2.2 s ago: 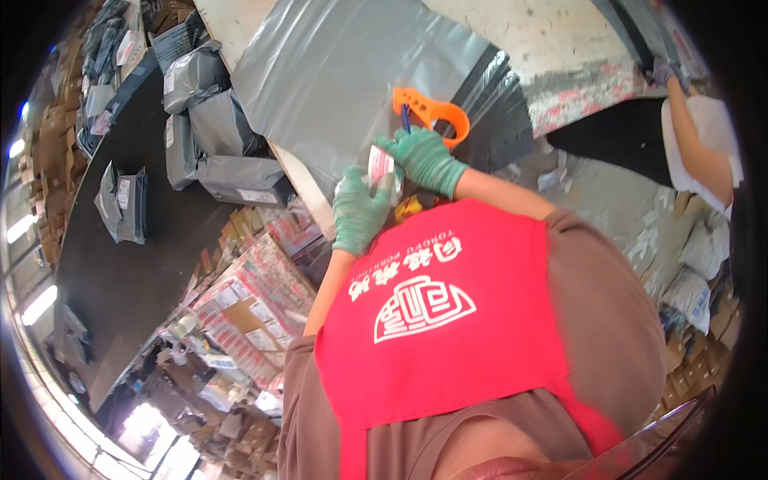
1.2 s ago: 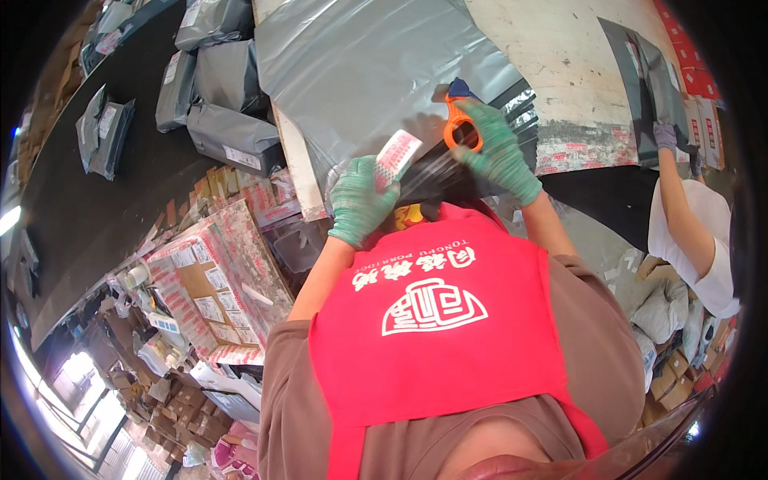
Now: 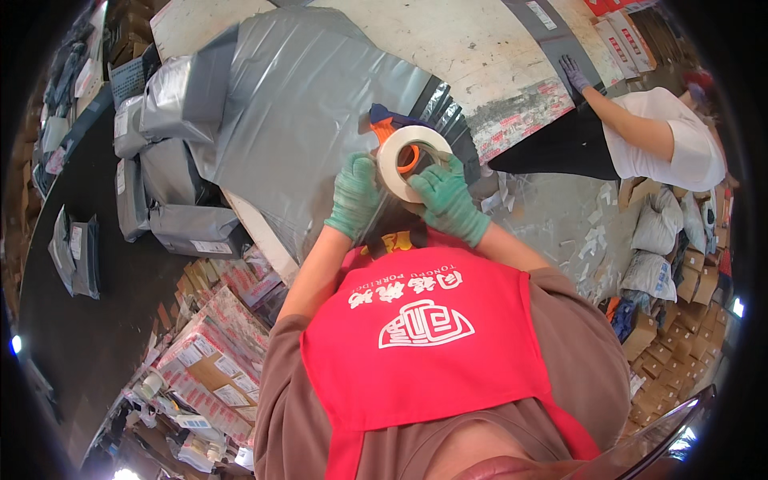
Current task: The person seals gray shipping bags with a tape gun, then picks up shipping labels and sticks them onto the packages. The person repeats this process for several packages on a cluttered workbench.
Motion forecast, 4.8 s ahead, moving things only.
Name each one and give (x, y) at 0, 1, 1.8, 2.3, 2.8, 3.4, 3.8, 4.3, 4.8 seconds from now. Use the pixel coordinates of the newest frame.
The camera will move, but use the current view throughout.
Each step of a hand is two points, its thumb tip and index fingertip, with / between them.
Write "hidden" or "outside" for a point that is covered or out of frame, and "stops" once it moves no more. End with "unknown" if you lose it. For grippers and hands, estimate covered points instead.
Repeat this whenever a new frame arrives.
white tape roll with red print: (414, 162) (406, 161) (412, 205) (391, 216) (384, 217) (368, 233) (354, 287) (310, 395) (313, 406)
orange and blue tape dispenser: (394, 134) (407, 147) (382, 199) (370, 191) (362, 188) (332, 213) (314, 263) (307, 387) (319, 410)
left hand: (374, 172)/(374, 166) (364, 163)/(362, 154) (318, 154)/(317, 148) (297, 182)/(293, 179) (289, 187)/(284, 184) (313, 203)/(338, 181) (336, 222)/(342, 216) (334, 376)/(326, 356) (330, 389)/(336, 370)
right hand: (413, 206)/(412, 184) (419, 156)/(406, 128) (395, 196)/(375, 189) (395, 209)/(374, 191) (387, 209)/(374, 192) (376, 209)/(343, 189) (356, 238)/(327, 229) (313, 358)/(291, 362) (333, 351)/(320, 356)

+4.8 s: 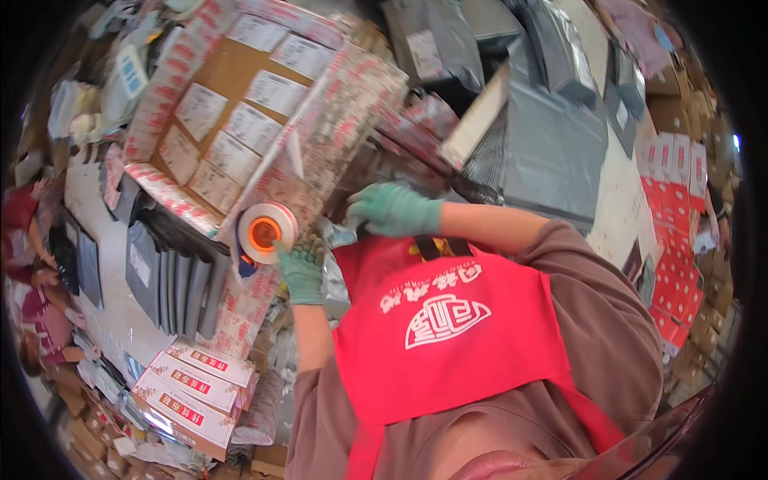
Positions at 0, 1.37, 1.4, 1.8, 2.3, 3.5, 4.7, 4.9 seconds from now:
stack of flat gray shipping bags: (546, 144) (545, 166) (546, 167) (540, 155) (537, 159) (536, 155) (561, 164) (557, 161)
left hand: (274, 241)/(306, 237) (498, 156)/(489, 122) (496, 156)/(488, 122) (477, 161)/(474, 117) (487, 167)/(487, 127) (529, 213)/(537, 193) (556, 225)/(547, 209) (554, 225)/(544, 210)
right hand: (370, 225)/(354, 212) (569, 229)/(567, 230) (569, 232)/(567, 232) (561, 226)/(563, 229) (548, 244)/(550, 244) (552, 252)/(555, 252) (565, 233)/(556, 234) (566, 219)/(556, 220)

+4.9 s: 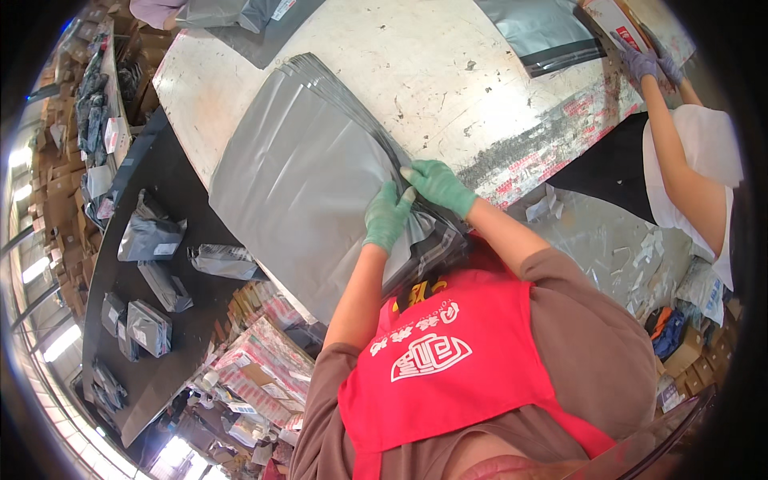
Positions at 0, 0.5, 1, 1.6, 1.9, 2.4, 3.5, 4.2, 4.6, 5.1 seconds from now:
stack of flat gray shipping bags: (324, 186) (324, 188) (325, 191) (310, 199) (321, 194) (334, 165) (332, 169) (279, 207) stops
left hand: (413, 192)/(396, 191) (415, 193)/(397, 191) (411, 192)/(394, 192) (419, 186)/(404, 181) (431, 173)/(414, 174) (414, 215)/(399, 196) (365, 252)/(337, 230) (256, 364)/(259, 364) (250, 344)/(255, 355) (252, 346)/(255, 351)
right hand: (406, 172)/(412, 176) (406, 172)/(414, 182) (406, 170)/(410, 180) (406, 167)/(407, 174) (420, 147)/(426, 157) (451, 119)/(450, 108) (457, 145)/(466, 118) (319, 237)/(300, 222) (323, 230)/(302, 216) (324, 229)/(304, 214)

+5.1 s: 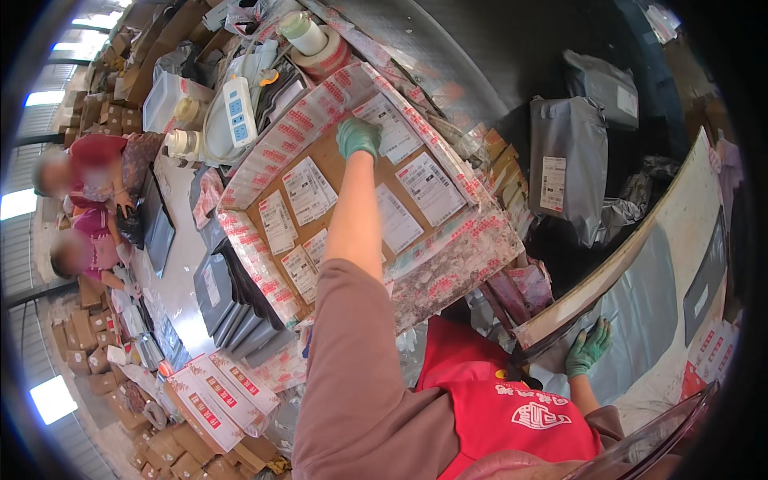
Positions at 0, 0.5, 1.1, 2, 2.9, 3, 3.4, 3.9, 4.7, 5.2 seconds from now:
stack of flat gray shipping bags: (628, 322) (628, 322) (628, 322) (628, 322) (594, 338) (590, 334) (583, 348) (584, 337) (596, 329) (596, 329)
flat gray shipping bag: hidden hidden hidden hidden (597, 332) (593, 330) (591, 350) (604, 329) (611, 322) (617, 316)
white shipping label: (386, 127) (382, 118) (375, 132) (375, 119) hidden hidden hidden hidden hidden (341, 143)
left hand: (381, 130)/(364, 128) (381, 142)/(376, 131) (396, 153)/(391, 139) (364, 145)/(365, 128) (532, 311)/(522, 292) (547, 288)/(540, 277) (509, 346)/(501, 344) (525, 372)/(509, 366) (570, 379)/(591, 358) (564, 357)/(573, 345)
right hand: (584, 332)/(602, 319) (584, 334)/(602, 321) (583, 334)/(601, 321) (581, 333)/(600, 320) (587, 390)/(585, 396) (577, 389)/(574, 394) (542, 401)/(551, 393) (586, 374)/(581, 369) (605, 402)/(595, 391) (577, 355)/(595, 338)

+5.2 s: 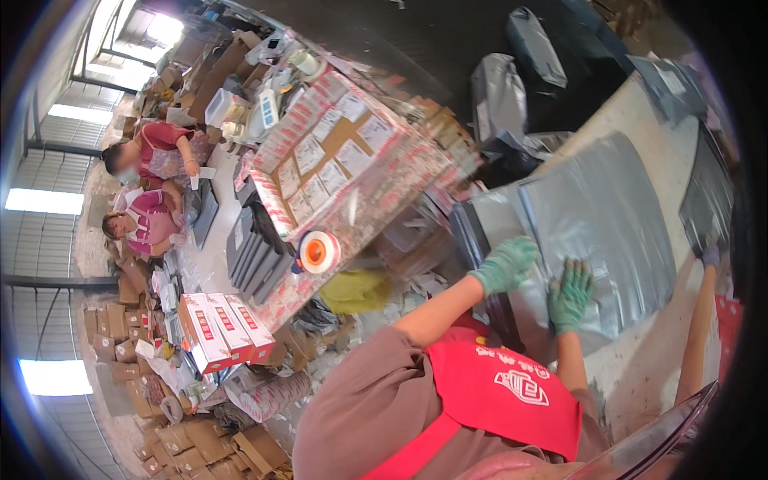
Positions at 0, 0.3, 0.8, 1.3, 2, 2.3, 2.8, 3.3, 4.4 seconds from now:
white shipping label: (350, 107) (350, 107) (350, 107) (350, 107) (521, 235) (567, 285) (575, 287) (570, 306) (568, 269)
left hand: (529, 271)/(536, 256) (357, 150)/(356, 145) (363, 119)/(352, 126) (363, 117)/(354, 124) (507, 266)/(507, 258) (533, 311)/(542, 301) (546, 318)/(547, 321) (547, 324)/(549, 323) (482, 323)/(483, 319)
right hand: (557, 281)/(571, 258) (569, 289)/(583, 267) (574, 298)/(589, 275) (570, 292)/(586, 271) (556, 292)/(570, 276) (565, 299)/(557, 292) (571, 301)/(566, 298) (569, 319)/(579, 299) (562, 298)/(565, 281)

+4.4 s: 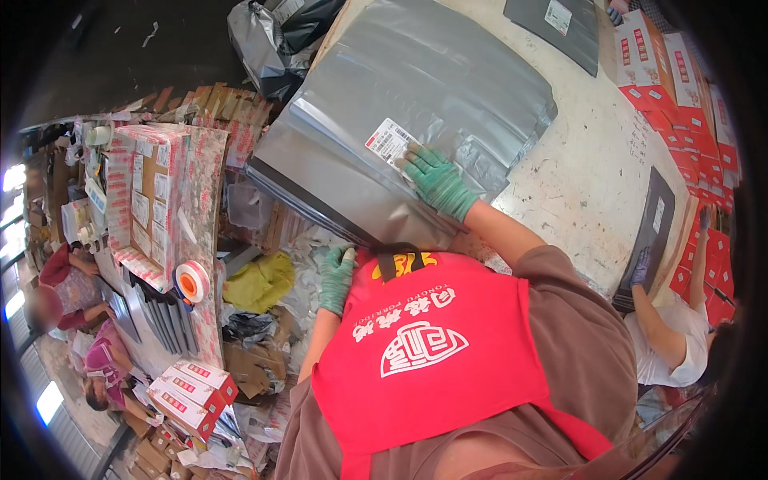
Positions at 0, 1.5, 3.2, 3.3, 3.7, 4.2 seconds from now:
flat gray shipping bag: (360, 180) (366, 199) (410, 103) (412, 104) (418, 102) (418, 102)
white shipping label: hidden hidden (155, 141) (155, 141) (157, 141) (126, 152)
left hand: (350, 251)/(351, 245) (356, 238)/(355, 230) (154, 167)/(150, 166) (151, 164)/(147, 164) (154, 146)/(145, 146) (133, 147)/(132, 148)
right hand: (412, 180)/(401, 162) (392, 236)/(390, 226) (460, 160)/(461, 134) (461, 161)/(463, 135) (472, 163)/(475, 136) (467, 162)/(471, 136)

